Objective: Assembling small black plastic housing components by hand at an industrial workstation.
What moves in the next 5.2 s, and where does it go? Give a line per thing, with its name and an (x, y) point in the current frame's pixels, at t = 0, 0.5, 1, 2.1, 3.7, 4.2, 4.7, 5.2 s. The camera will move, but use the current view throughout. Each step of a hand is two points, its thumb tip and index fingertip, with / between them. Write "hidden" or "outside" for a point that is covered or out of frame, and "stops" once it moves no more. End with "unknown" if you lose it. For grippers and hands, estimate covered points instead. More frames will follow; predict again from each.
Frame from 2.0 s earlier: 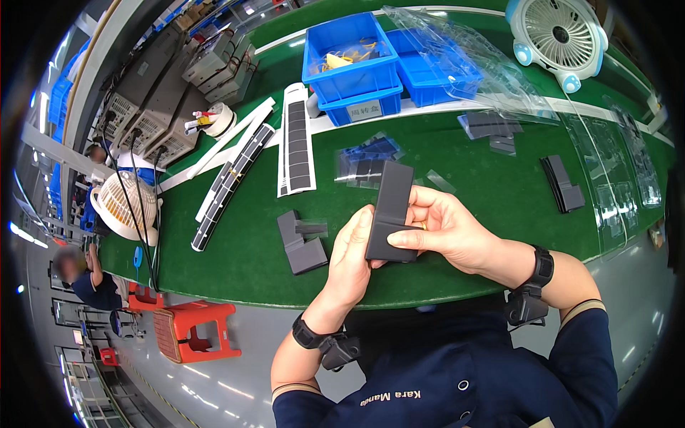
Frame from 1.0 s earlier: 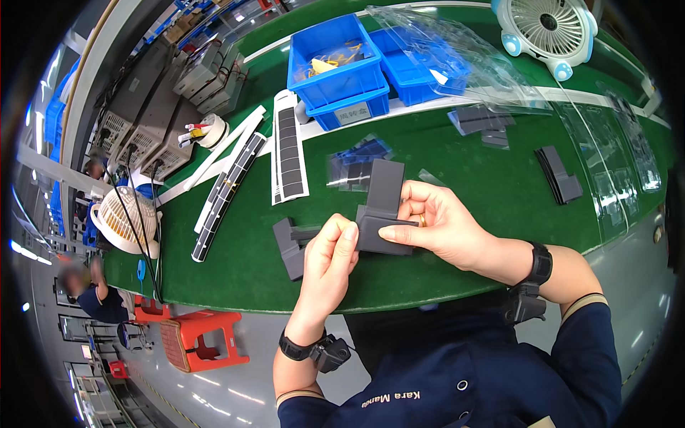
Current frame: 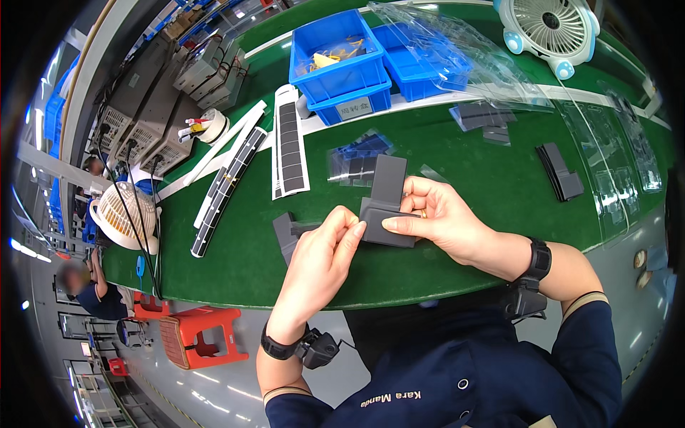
black L-shaped flat part: (386, 204) (390, 200) (387, 204) (392, 201) (422, 288) (422, 288) (420, 264) (421, 217)
left hand: (362, 227)/(349, 236) (363, 225)/(348, 235) (354, 208)/(366, 233) (361, 224)/(359, 215) (364, 289)/(377, 290) (368, 282)/(380, 277) (383, 271)/(382, 257) (372, 246)/(396, 246)
right hand: (388, 224)/(387, 206) (391, 218)/(387, 199) (390, 221)/(383, 203) (389, 220)/(385, 201) (415, 280)/(423, 283) (422, 297)/(413, 303) (412, 271)/(417, 265) (411, 180)/(405, 185)

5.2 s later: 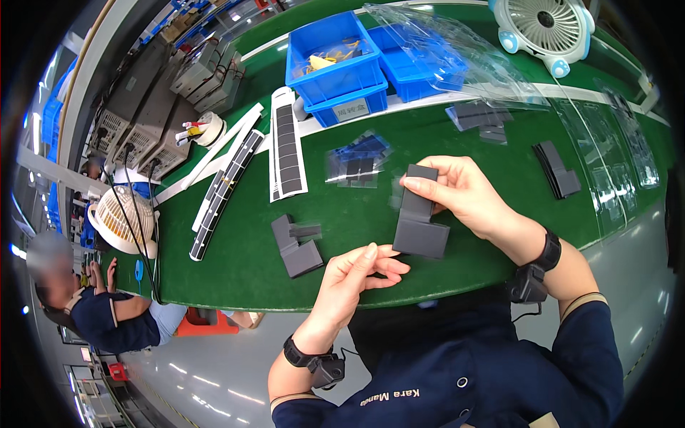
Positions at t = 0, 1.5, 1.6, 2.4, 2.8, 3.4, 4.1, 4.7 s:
black L-shaped flat part: (420, 217) (559, 169) stops
black L-shaped flat part: (295, 249) (295, 249) (295, 249) (295, 249) (295, 249) (295, 249) (295, 249) (305, 240)
small black adhesive strip: (305, 230) (302, 216) (302, 210) (365, 266) (342, 239) (361, 237) (253, 275) (263, 283)
left hand: (371, 247)/(395, 246) (296, 242)/(299, 234) (286, 227)/(288, 217) (356, 276)/(362, 270) (337, 244)/(334, 231) (356, 245)/(356, 243) (254, 285)/(243, 276) (263, 290)/(258, 283)
right hand: (409, 181)/(403, 185) (542, 162)/(541, 140) (550, 165)/(546, 141) (381, 259)/(369, 243) (360, 235)/(361, 220) (367, 228)/(371, 215) (355, 224)/(350, 216) (312, 269)/(290, 206)

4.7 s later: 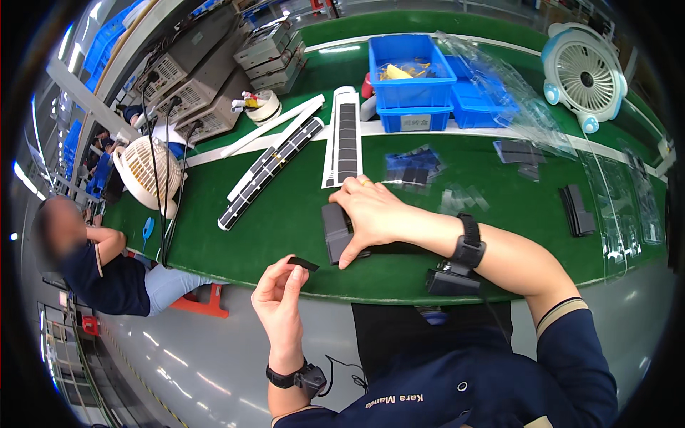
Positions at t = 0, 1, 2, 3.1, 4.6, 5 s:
black L-shaped flat part: (339, 234) (448, 200) (456, 202) (460, 202) (462, 198) (469, 194)
small black adhesive strip: (303, 263) (368, 238) (420, 231) hidden (421, 237) hidden
left hand: (298, 272)/(295, 263) (372, 249)/(361, 216) (419, 236)/(405, 202) unknown
right hand: (347, 262)/(337, 198) (429, 196)/(414, 194) (434, 217)/(419, 199) (434, 220)/(418, 199) (433, 251)/(419, 201) (436, 216)/(426, 206)

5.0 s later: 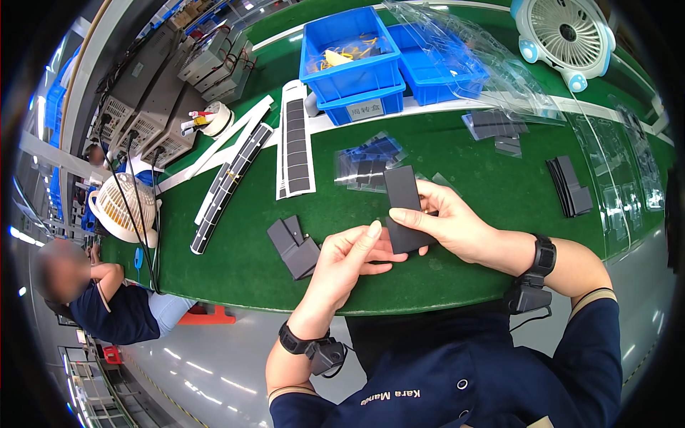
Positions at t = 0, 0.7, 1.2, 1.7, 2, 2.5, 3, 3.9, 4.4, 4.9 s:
black L-shaped flat part: (407, 212) (391, 211) (392, 198) (391, 213) (391, 213) (410, 223) (424, 273) (428, 272) (441, 228) (425, 199)
left hand: (375, 224)/(392, 232) (367, 231)/(367, 230) (338, 210)/(347, 207) (353, 215)/(376, 238) (357, 214)/(370, 222) (377, 253)/(376, 234) (400, 296)/(420, 299) (397, 289)/(418, 293) (386, 254)/(400, 257) (319, 173)/(354, 174)
right hand: (395, 219)/(386, 205) (396, 233)/(390, 207) (396, 224)/(392, 197) (395, 243)/(382, 211) (394, 245)/(381, 215) (402, 240)/(395, 221) (415, 270)/(409, 268) (419, 269)/(424, 268) (432, 223)/(434, 211) (420, 181)/(410, 151)

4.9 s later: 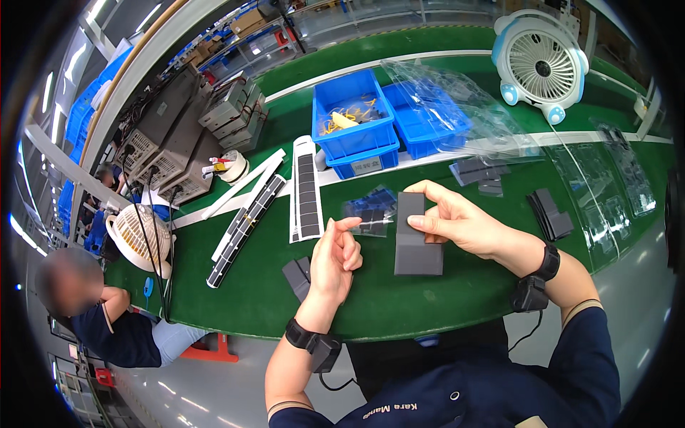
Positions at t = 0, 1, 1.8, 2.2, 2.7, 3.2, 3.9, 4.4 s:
black L-shaped flat part: (415, 238) (555, 212) stops
clear backing film scraps: (415, 237) (415, 237) (415, 237) (415, 237) (415, 237) (411, 242) (405, 249) (404, 245)
left hand: (329, 220)/(359, 221) (365, 235)/(377, 247) (296, 221)/(319, 244) (291, 224)/(319, 243) (378, 243)/(382, 255) (398, 262)/(419, 224) (399, 255)/(400, 238) (401, 252)/(401, 241)
right hand: (412, 224)/(404, 200) (543, 188)/(544, 184) (345, 302)/(344, 277) (392, 254)/(396, 246) (425, 240)/(431, 217) (451, 210)/(439, 193) (432, 229)/(428, 213) (430, 226)/(432, 214)

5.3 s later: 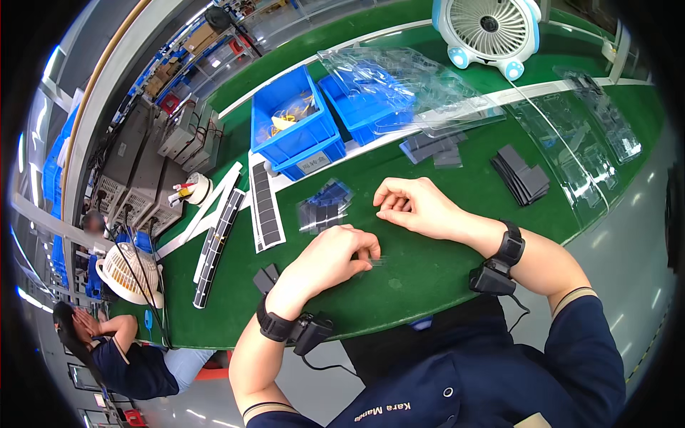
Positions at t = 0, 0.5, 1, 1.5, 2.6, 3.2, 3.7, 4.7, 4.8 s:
sheet of black adhesive strips: (432, 144) (432, 144) (432, 144) (432, 144) (425, 145) (375, 216) (377, 212) (365, 204) (357, 213)
left hand: (366, 268)/(371, 255) (273, 111)/(260, 91) (273, 107)/(264, 83) (326, 224)/(326, 197) (337, 256)/(329, 226) (368, 205)/(378, 197) (371, 213)/(369, 201) (370, 218)/(364, 202) (378, 220)/(369, 204)
right hand: (383, 216)/(382, 206) (385, 219)/(381, 213) (386, 218)/(384, 211) (390, 203)/(389, 197) (432, 150)/(426, 148) (390, 219)/(386, 214) (398, 200)/(400, 187) (398, 191)/(402, 184) (394, 198)/(399, 190)

